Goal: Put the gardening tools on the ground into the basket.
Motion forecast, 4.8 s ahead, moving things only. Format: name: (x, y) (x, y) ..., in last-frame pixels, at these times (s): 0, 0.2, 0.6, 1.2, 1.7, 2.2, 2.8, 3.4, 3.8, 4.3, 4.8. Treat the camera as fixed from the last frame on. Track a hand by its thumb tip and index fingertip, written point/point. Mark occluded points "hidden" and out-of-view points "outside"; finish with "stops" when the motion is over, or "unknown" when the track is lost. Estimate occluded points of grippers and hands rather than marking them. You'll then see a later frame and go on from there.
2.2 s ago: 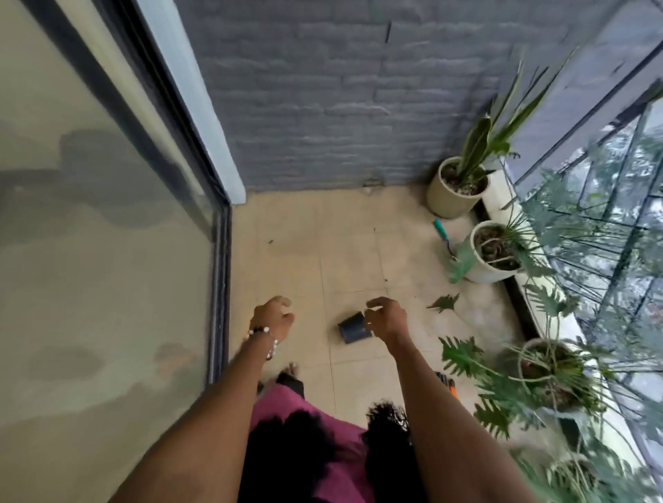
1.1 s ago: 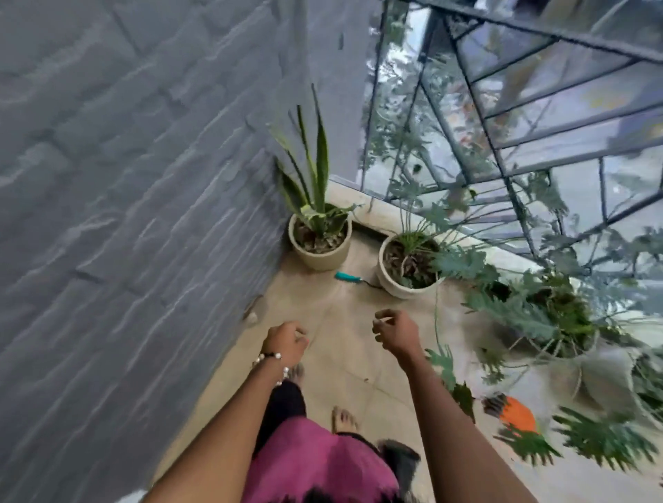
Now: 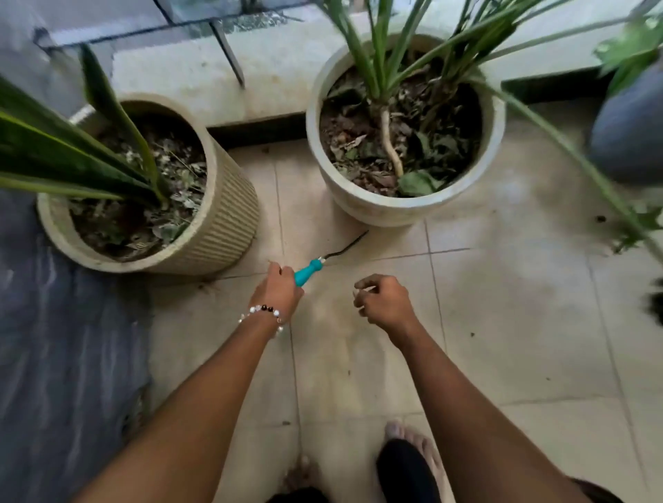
teal-handled hand weeder: (316, 264) (337, 324) hidden hidden hidden hidden hidden outside outside hidden hidden
left hand: (299, 286)/(288, 276) (315, 348)/(300, 332) unknown
right hand: (355, 296)/(353, 293) (382, 351)/(379, 352) unknown

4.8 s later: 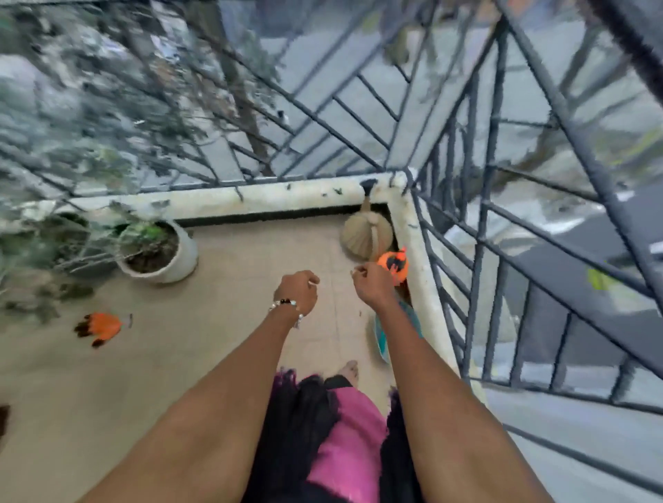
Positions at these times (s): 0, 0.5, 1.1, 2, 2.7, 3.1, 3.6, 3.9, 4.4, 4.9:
orange gardening glove: (102, 327) (102, 327) (102, 327) (97, 325) outside outside outside outside outside outside
left hand: (307, 290)/(317, 285) (52, 408)/(66, 392) outside (65, 400)/(69, 396) outside outside outside outside outside outside
right hand: (355, 272)/(354, 277) (128, 339)/(141, 338) outside (81, 342)/(76, 326) outside outside outside outside outside outside

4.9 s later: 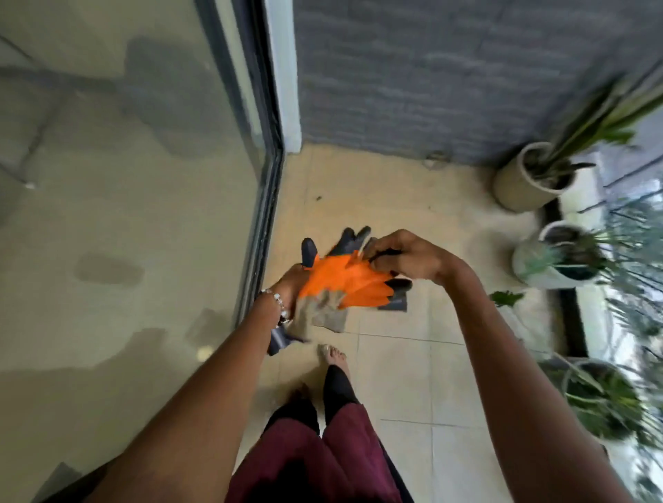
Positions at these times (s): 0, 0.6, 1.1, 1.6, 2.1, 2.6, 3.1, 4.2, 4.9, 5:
orange gardening glove: (323, 265) (595, 438) outside outside outside outside outside hidden hidden hidden
orange gardening glove: (347, 284) (594, 478) outside outside outside outside outside stops
left hand: (327, 261)/(327, 276) (653, 431)/(624, 443) outside outside outside outside outside outside outside outside
right hand: (375, 266)/(365, 268) outside outside unknown

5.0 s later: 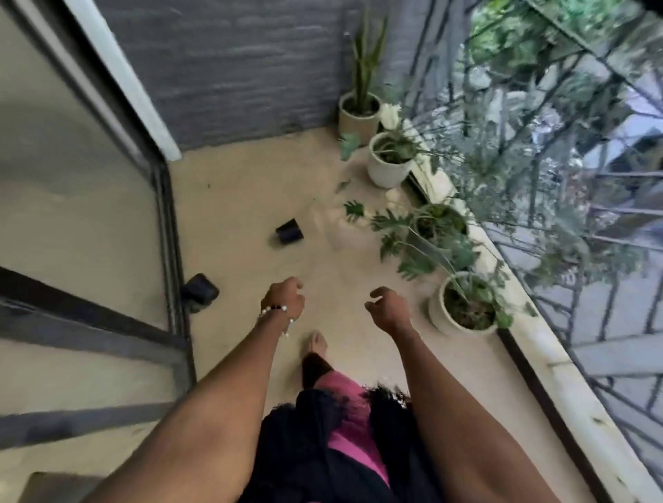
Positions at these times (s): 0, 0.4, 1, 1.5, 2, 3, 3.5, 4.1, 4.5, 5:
small black plastic pot: (289, 232) (289, 232) (289, 232) (290, 232) (320, 200) (521, 353) (519, 362) (492, 355) stops
left hand: (299, 296)/(299, 287) (252, 222)/(251, 219) (249, 197)/(250, 196) (271, 225)/(270, 224) (306, 176)/(299, 186) (512, 331)/(510, 330) (508, 349)/(512, 350) (500, 350)/(502, 348) (534, 322)/(546, 328) (414, 275)/(411, 272)
right hand: (367, 303)/(372, 298) (313, 219)/(318, 220) (291, 207)/(300, 210) (292, 229)/(297, 234) (317, 202)/(320, 204) (531, 372)/(533, 375) (520, 376)/(523, 379) (502, 369)/(504, 372) (553, 344)/(548, 341) (458, 282)/(457, 278)

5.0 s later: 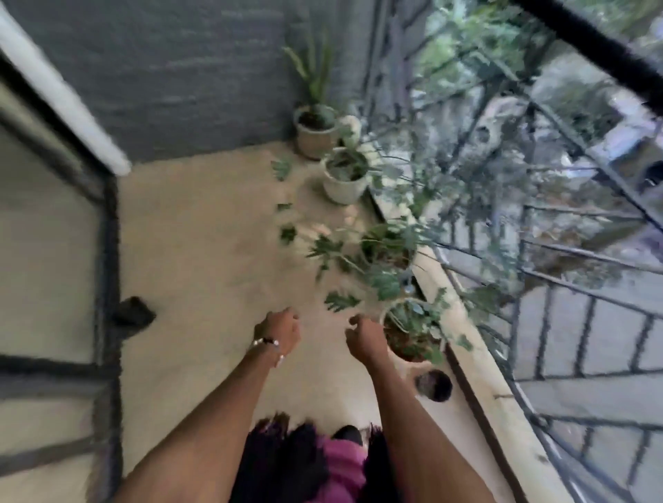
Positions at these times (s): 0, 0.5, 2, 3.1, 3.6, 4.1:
small black plastic pot: (133, 316) (133, 316) (135, 308) (376, 391) (454, 447) (441, 428)
left hand: (295, 323)/(299, 317) (49, 356)/(58, 346) (99, 299)/(109, 316) (356, 377)/(357, 363) (441, 386)/(438, 384) (424, 390)/(422, 389)
right hand: (348, 329)/(353, 322) (151, 319)/(159, 311) (124, 296)/(128, 293) (376, 421)/(392, 416) (459, 463)/(478, 472) (447, 439)/(458, 443)

